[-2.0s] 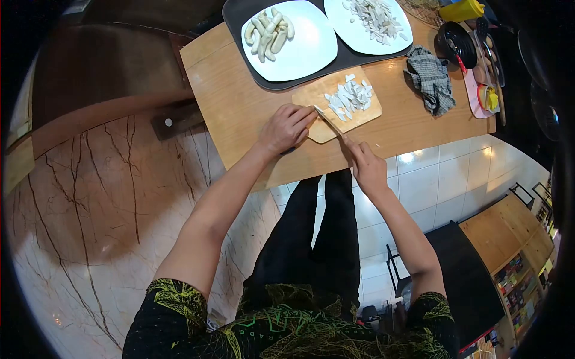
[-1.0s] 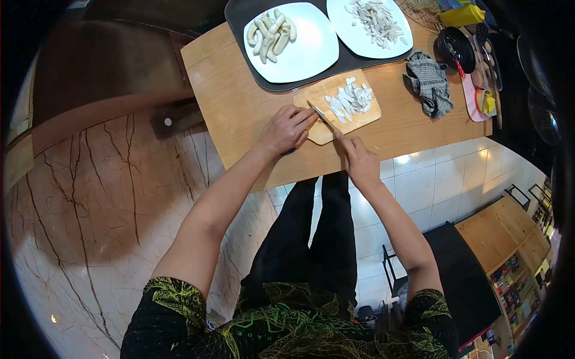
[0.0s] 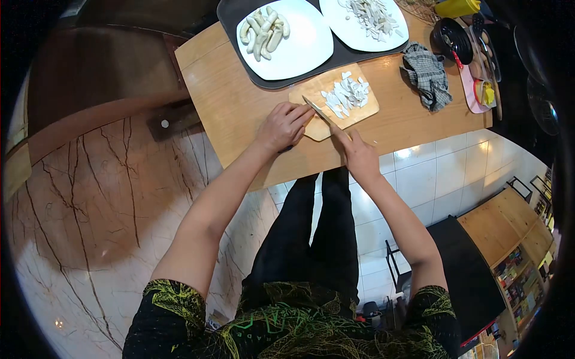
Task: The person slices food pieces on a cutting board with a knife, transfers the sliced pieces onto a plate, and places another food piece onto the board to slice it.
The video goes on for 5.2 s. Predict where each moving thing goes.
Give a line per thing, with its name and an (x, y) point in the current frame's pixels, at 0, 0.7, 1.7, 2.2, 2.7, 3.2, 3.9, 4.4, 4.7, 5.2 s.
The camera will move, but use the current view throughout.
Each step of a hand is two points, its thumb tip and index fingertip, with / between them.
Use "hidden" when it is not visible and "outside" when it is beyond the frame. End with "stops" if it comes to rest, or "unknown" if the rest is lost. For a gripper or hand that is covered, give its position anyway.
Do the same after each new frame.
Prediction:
kitchen knife with yellow handle: (328, 120) (337, 130) (325, 120) (321, 115) (332, 121) (338, 135) (314, 110) (329, 125) (329, 123) (331, 131)
right hand: (344, 147)/(332, 124) (347, 145)/(343, 129) (336, 144)/(328, 123) (333, 142)/(323, 120) (343, 138)/(337, 121) (348, 156)/(341, 139) (328, 136)/(318, 115) (339, 147)/(331, 127) (341, 146)/(331, 126) (341, 147)/(335, 130)

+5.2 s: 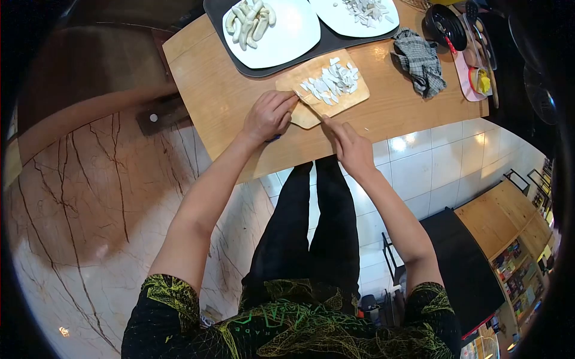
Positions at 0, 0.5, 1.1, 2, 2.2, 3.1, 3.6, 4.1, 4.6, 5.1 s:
kitchen knife with yellow handle: (320, 118) (323, 118) (307, 102) (320, 108) (322, 122) (320, 116) (307, 104) (322, 114) (316, 113) (322, 118)
right hand: (331, 134)/(324, 117) (334, 139)/(325, 121) (320, 127)/(311, 106) (329, 126)/(325, 108) (333, 140)/(326, 122) (332, 137)/(321, 117) (322, 130)/(311, 108) (332, 132)/(326, 114) (327, 134)/(319, 115) (332, 136)/(324, 119)

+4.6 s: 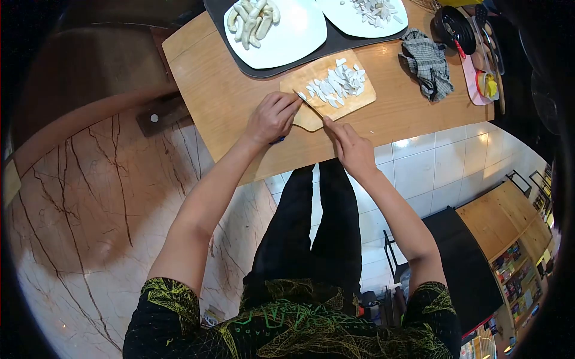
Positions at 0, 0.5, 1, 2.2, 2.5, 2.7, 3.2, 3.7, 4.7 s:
kitchen knife with yellow handle: (321, 116) (327, 121) (324, 118) (329, 126) (327, 129) (324, 126) (318, 143) (321, 109) (331, 40)
wooden cutting board: (329, 90) (329, 90) (329, 90) (329, 90) (329, 90) (330, 95) (337, 104) (341, 68) (336, 15)
batch of white banana slices: (338, 83) (338, 83) (338, 83) (338, 83) (338, 83) (338, 83) (349, 99) (354, 60) (349, 6)
left hand: (292, 111)/(300, 100) (291, 110)/(300, 99) (292, 110)/(300, 99) (285, 123)/(278, 102) (281, 128)/(277, 96) (285, 130)/(277, 100) (292, 143)/(280, 111) (285, 114)/(271, 78) (289, 62)/(266, 35)
right hand: (332, 137)/(324, 117) (338, 140)/(329, 122) (337, 139)/(328, 120) (337, 148)/(345, 135) (335, 149)/(342, 138) (334, 149)/(342, 137) (328, 163)/(336, 149) (332, 132)/(338, 117) (342, 61)/(345, 48)

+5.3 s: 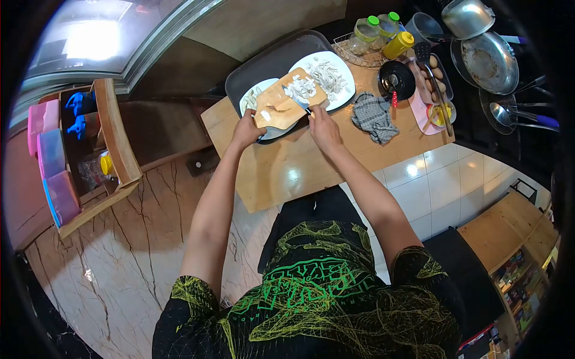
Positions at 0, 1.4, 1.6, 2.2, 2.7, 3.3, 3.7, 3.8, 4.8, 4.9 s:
kitchen knife with yellow handle: (305, 108) (308, 102) (285, 113) (332, 95) (336, 95) (333, 99) (336, 96) (335, 98) (341, 101) (338, 107)
wooden cutting board: (289, 99) (278, 101) (283, 96) (281, 102) (279, 114) (286, 112) (287, 113) (287, 114) (290, 119) (290, 120)
batch of white banana slices: (301, 88) (318, 83) (323, 83) stops
left hand: (265, 131)/(254, 113) (255, 129)/(244, 110) (259, 126)/(246, 108) (259, 131)/(247, 114) (258, 146)/(245, 130) (265, 143)/(252, 126) (267, 143)/(254, 126) (266, 144)/(254, 127) (270, 150)/(257, 132) (270, 152)/(257, 134)
right hand: (309, 117)/(312, 110) (311, 110)/(315, 106) (294, 126)/(296, 117) (335, 104)/(337, 100) (340, 102)/(340, 100) (336, 105)/(337, 103) (341, 104)/(343, 100) (340, 104)/(343, 100) (344, 109)/(348, 105) (342, 114)/(346, 110)

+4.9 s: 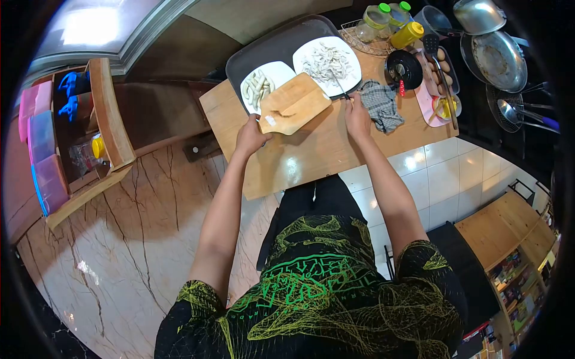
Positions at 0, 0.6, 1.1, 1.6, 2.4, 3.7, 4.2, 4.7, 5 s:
kitchen knife with yellow handle: (344, 92) (340, 92) (334, 109) (339, 91) (333, 141) (323, 140) stops
wooden cutting board: (294, 104) (296, 105) (299, 107) (296, 107) (313, 137) stops
left hand: (272, 136)/(259, 117) (273, 138)/(260, 119) (277, 142)/(266, 124) (273, 139)/(262, 121) (284, 162)/(281, 144) (312, 94)/(294, 74) (318, 81)/(298, 65) (317, 75)/(302, 59) (318, 77)/(303, 58)
right hand: (348, 100)/(352, 96) (342, 97)/(347, 93) (339, 120)/(342, 112) (343, 103)/(346, 96) (335, 152)/(338, 143) (342, 88)/(359, 73) (338, 75)/(350, 58) (337, 57)/(342, 48) (336, 52)/(337, 46)

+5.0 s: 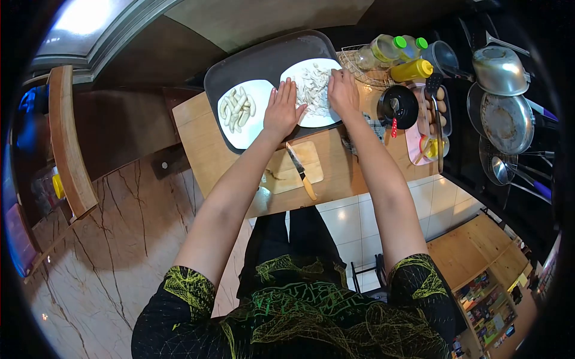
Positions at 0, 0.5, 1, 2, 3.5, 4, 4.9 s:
whole peeled banana: (252, 106) (252, 106) (252, 106) (252, 106) (252, 106) (252, 94) (278, 165)
left hand: (306, 105)/(292, 81) (295, 86)/(293, 72) (297, 90)/(297, 76) (306, 129)/(304, 125) (239, 148)/(230, 136) (234, 127)/(228, 117) (263, 169)/(263, 160)
right hand: (330, 78)/(333, 70) (324, 75)/(320, 65) (319, 80)/(307, 69) (330, 122)/(328, 118) (257, 134)/(255, 115) (244, 99)/(251, 88) (277, 159)/(279, 153)

